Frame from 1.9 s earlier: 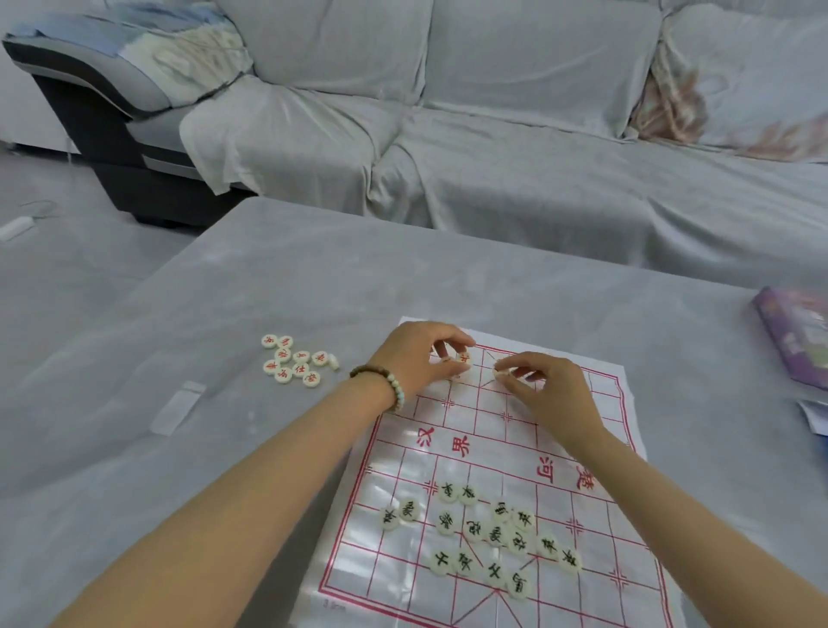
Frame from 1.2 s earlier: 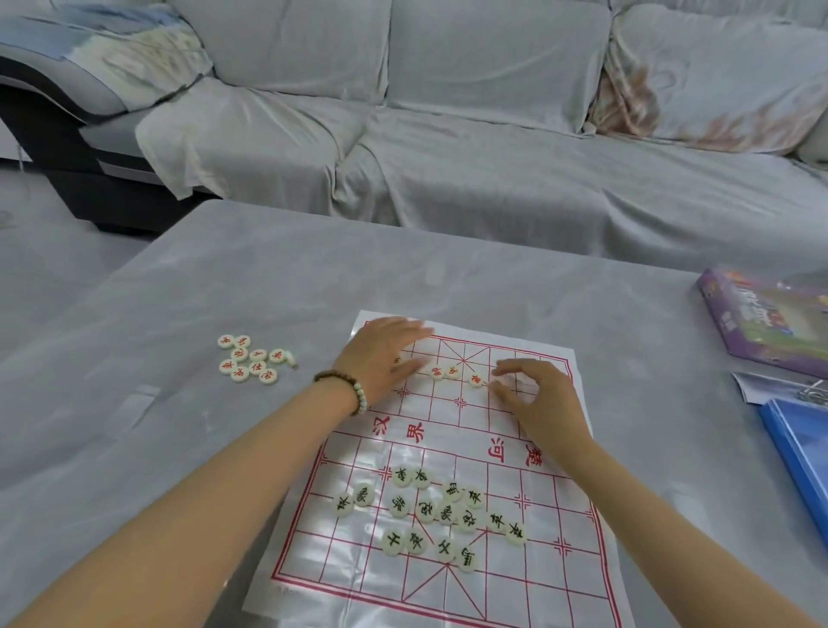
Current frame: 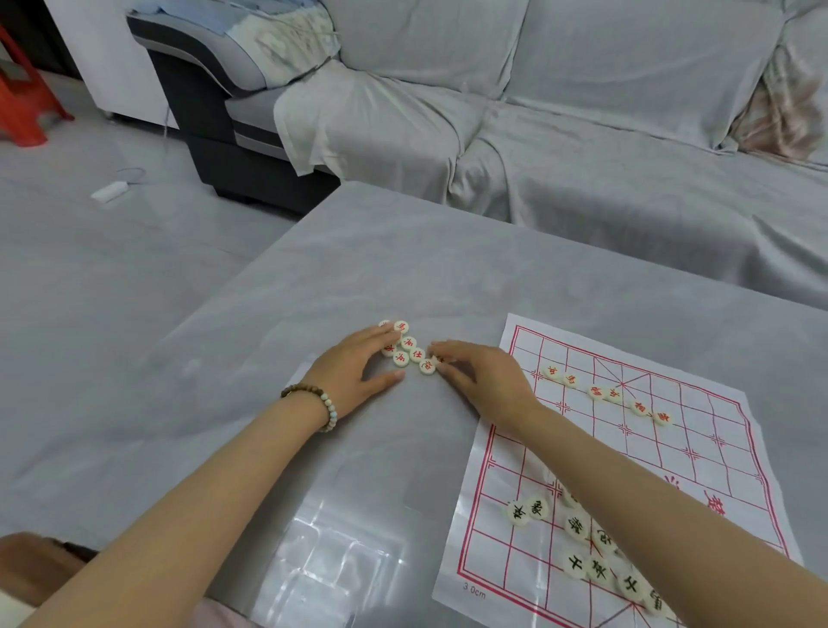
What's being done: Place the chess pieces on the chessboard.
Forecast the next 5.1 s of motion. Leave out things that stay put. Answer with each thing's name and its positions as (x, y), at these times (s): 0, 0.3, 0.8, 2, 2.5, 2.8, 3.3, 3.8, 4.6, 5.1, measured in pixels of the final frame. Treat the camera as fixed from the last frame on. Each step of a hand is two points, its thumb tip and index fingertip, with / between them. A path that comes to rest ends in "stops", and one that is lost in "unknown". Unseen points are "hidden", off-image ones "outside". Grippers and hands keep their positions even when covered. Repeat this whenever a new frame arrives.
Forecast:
round chess piece, red character: hidden (391, 362) (407, 370) (575, 412) stops
round chess piece, red character: (401, 357) (406, 365) (424, 374) (592, 414) stops
round chess piece, red character: hidden (443, 369) (463, 371) (627, 430) stops
round chess piece, red character: hidden (460, 366) (481, 373) (645, 440) stops
round chess piece, red character: hidden hidden hidden hidden (382, 350) (400, 367) (577, 347) (597, 363) stops
round chess piece, red character: hidden hidden hidden hidden (399, 349) (416, 369) (593, 351) (611, 368) stops
round chess piece, red character: hidden hidden hidden hidden (417, 354) (439, 369) (667, 382) (662, 380) (671, 392) (671, 392)
round chess piece, red character: hidden hidden hidden (441, 385) (434, 363) (457, 376) hidden hidden (690, 405) (690, 405)
round chess piece, red character: (401, 326) (401, 326) (401, 326) (401, 326) (401, 326) (401, 326) (401, 326) (401, 326) (403, 339) (511, 383)
round chess piece, red character: hidden hidden hidden hidden hidden (411, 344) (411, 344) (411, 344) (418, 344) (608, 380)
left hand: (406, 370)/(403, 325) (403, 372)/(408, 346) (432, 380)/(433, 364) (410, 335)/(405, 323) (401, 357)/(406, 338) (423, 373)/(425, 356) (602, 355)/(604, 344) (602, 359)/(599, 340) (402, 353)/(402, 308) (516, 382)/(511, 375)
right hand: (436, 361)/(427, 347) (446, 369)/(438, 355) (468, 375)/(463, 369) (439, 395)/(443, 360) (418, 360)/(417, 348) (441, 371)/(437, 363) (668, 386)/(667, 382) (666, 377)/(664, 372) (413, 347)/(412, 336) (605, 386)/(606, 374)

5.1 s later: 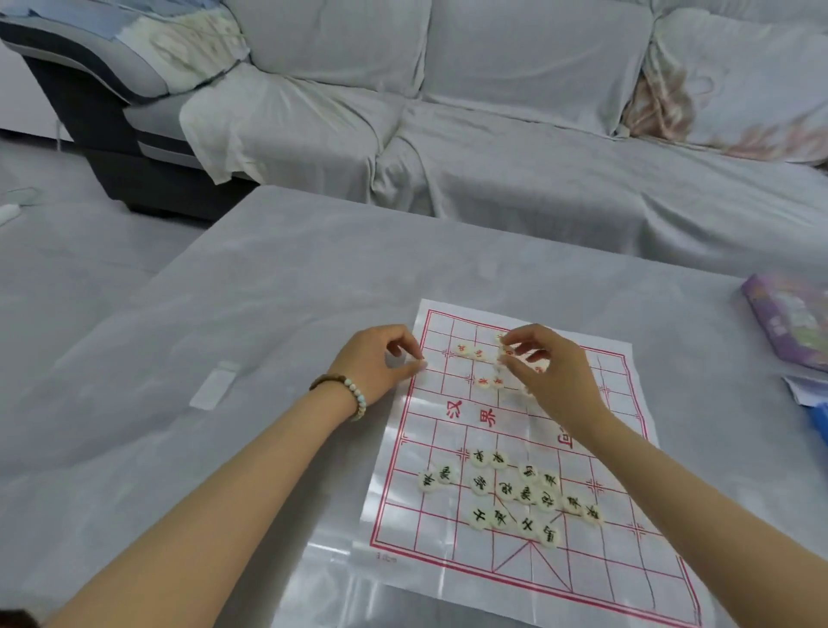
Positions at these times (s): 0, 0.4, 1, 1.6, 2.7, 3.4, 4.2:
round chess piece, red character: (422, 363) (454, 368) (464, 370) stops
round chess piece, red character: (505, 348) (585, 392) (590, 400) stops
round chess piece, black soldier: hidden hidden (564, 480) (663, 484) hidden hidden hidden
round chess piece, black soldier: (593, 514) (593, 514) (593, 514) (593, 514) (593, 514) (608, 514) (605, 485)
left hand: (425, 361)/(420, 355) (461, 367)/(461, 362) (531, 474)/(518, 422) (612, 512)/(575, 435) (621, 563)/(587, 467) (597, 518)/(577, 484) (582, 517)/(540, 438)
right hand: (503, 354)/(501, 342) (580, 397)/(583, 383) (553, 482)/(544, 461) (650, 479)/(651, 467) (625, 520)/(622, 489) (609, 526)/(605, 501) (601, 489)/(597, 463)

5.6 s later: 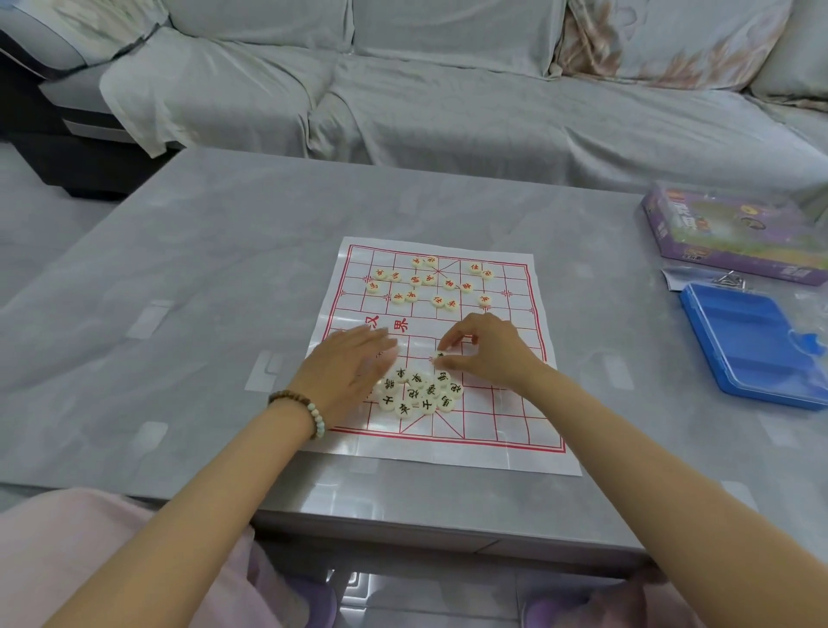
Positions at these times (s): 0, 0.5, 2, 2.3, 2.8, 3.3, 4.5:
round chess piece, black soldier: hidden hidden (349, 373) (352, 369) (382, 351) hidden hidden
left hand: (398, 352)/(399, 331) (372, 343)/(379, 328) (361, 381)/(344, 364) (358, 376)/(352, 358) (390, 356)/(380, 341) (411, 374)/(405, 352) (403, 381)/(400, 347)
right hand: (430, 358)/(436, 346) (433, 359)/(432, 348) (409, 360)/(406, 351) (418, 361)/(414, 351) (447, 354)/(444, 343) (458, 377)/(438, 365) (411, 370)/(425, 357)

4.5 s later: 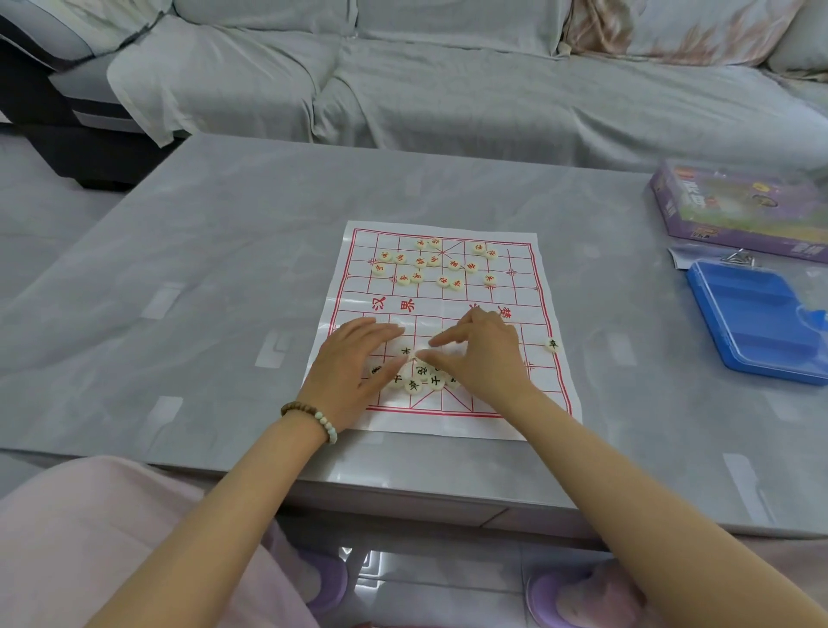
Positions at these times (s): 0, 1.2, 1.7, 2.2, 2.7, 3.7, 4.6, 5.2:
round chess piece, black chariot: hidden (573, 403) (564, 415) (571, 422) stops
round chess piece, black chariot: hidden hidden hidden hidden (406, 354) (328, 385) (313, 403) (313, 403)
left hand: (406, 355)/(404, 325) (530, 409)/(534, 375) (531, 411)/(533, 381) (533, 411)/(537, 380) (412, 347)/(399, 334) (340, 388)/(335, 365) (343, 400)/(336, 367) (319, 337)/(314, 307)
right hand: (414, 346)/(428, 334) (553, 412)/(566, 400) (557, 422)/(561, 402) (565, 432)/(569, 407) (469, 358)/(470, 338) (366, 356)/(368, 345) (407, 352)/(409, 340) (386, 372)/(387, 356)

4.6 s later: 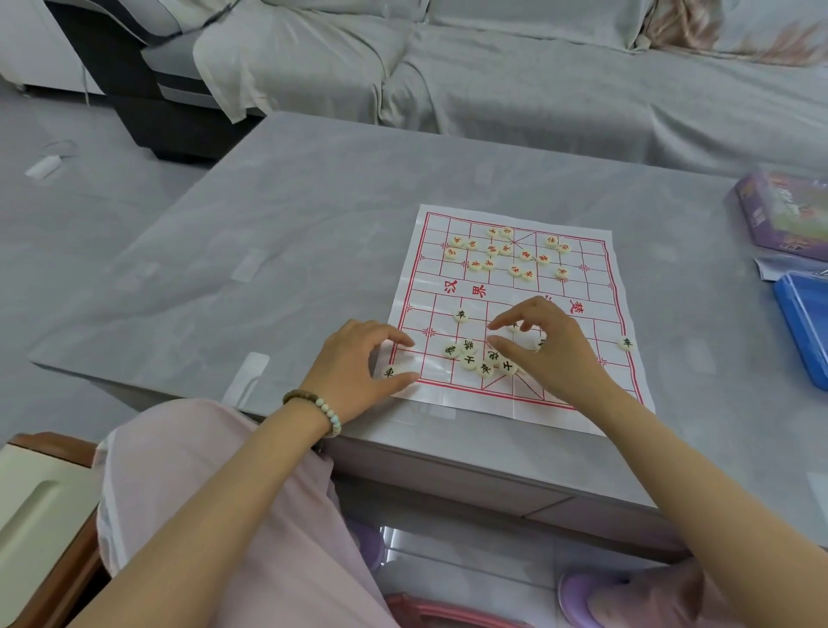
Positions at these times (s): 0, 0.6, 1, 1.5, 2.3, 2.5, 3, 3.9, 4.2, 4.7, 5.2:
round chess piece, black soldier: hidden (472, 347) (411, 305) stops
round chess piece, black horse: (542, 344) (542, 344) (542, 344) (542, 344) (550, 345) (553, 345) (464, 383) (421, 377) stops
round chess piece, black elephant: (452, 350) (452, 350) (452, 350) (452, 350) (452, 350) (452, 350) (452, 350) (452, 350) (452, 350) (450, 352) (458, 385)
left hand: (420, 373)/(413, 342) (397, 312)/(392, 283) (399, 324)/(390, 286) (400, 323)/(390, 287) (470, 341)/(462, 328) (452, 345)/(444, 327) (436, 375)/(428, 334) (393, 337)/(415, 333) (419, 366)/(417, 349) (425, 383)/(424, 361) (425, 383)/(421, 364)
right hand: (486, 334)/(488, 322) (464, 351)/(465, 336) (401, 302)/(409, 291) (402, 300)/(410, 290) (549, 347)/(532, 332) (549, 347)/(537, 336) (447, 381)/(452, 366) (409, 381)/(419, 361) (452, 341)/(462, 326) (439, 348)/(448, 333) (451, 384)/(447, 369)

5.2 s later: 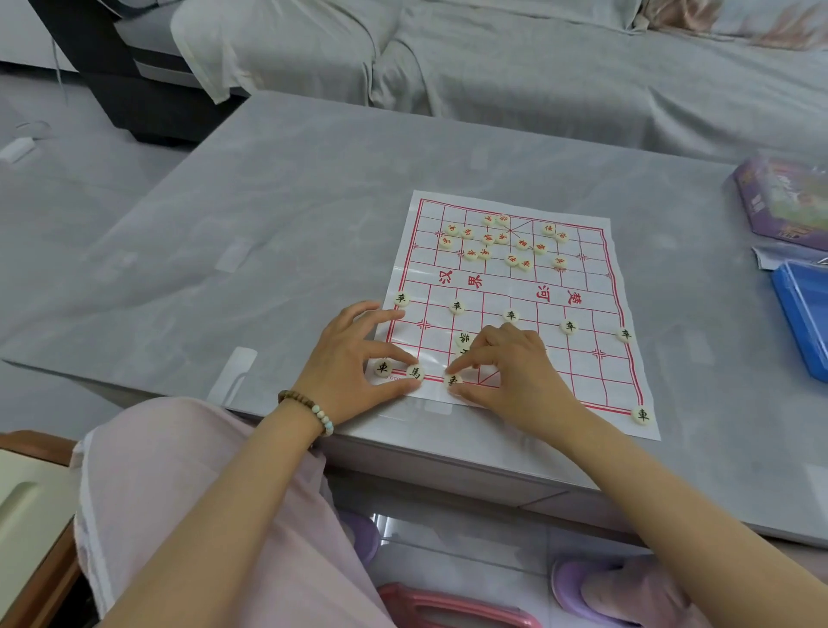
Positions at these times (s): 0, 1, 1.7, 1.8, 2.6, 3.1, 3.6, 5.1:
round chess piece, black advisor: hidden (503, 357) (501, 375) (489, 379) (481, 384) stops
round chess piece, black general: (463, 339) (463, 339) (463, 339) (463, 339) (463, 339) (477, 332) (493, 325) (518, 389)
left hand: (420, 378)/(416, 358) (471, 370)/(452, 346) (464, 392)/(450, 360) (464, 393)/(450, 360) (462, 390)/(451, 359) (435, 343)/(431, 340) (476, 386)/(466, 361) (480, 351)/(467, 336)
right hand: (447, 379)/(442, 363) (495, 360)/(506, 345) (492, 378)/(500, 359) (483, 381)/(487, 364) (482, 386)/(469, 368) (444, 326)/(471, 326) (481, 325)/(484, 312) (529, 386)/(533, 370)

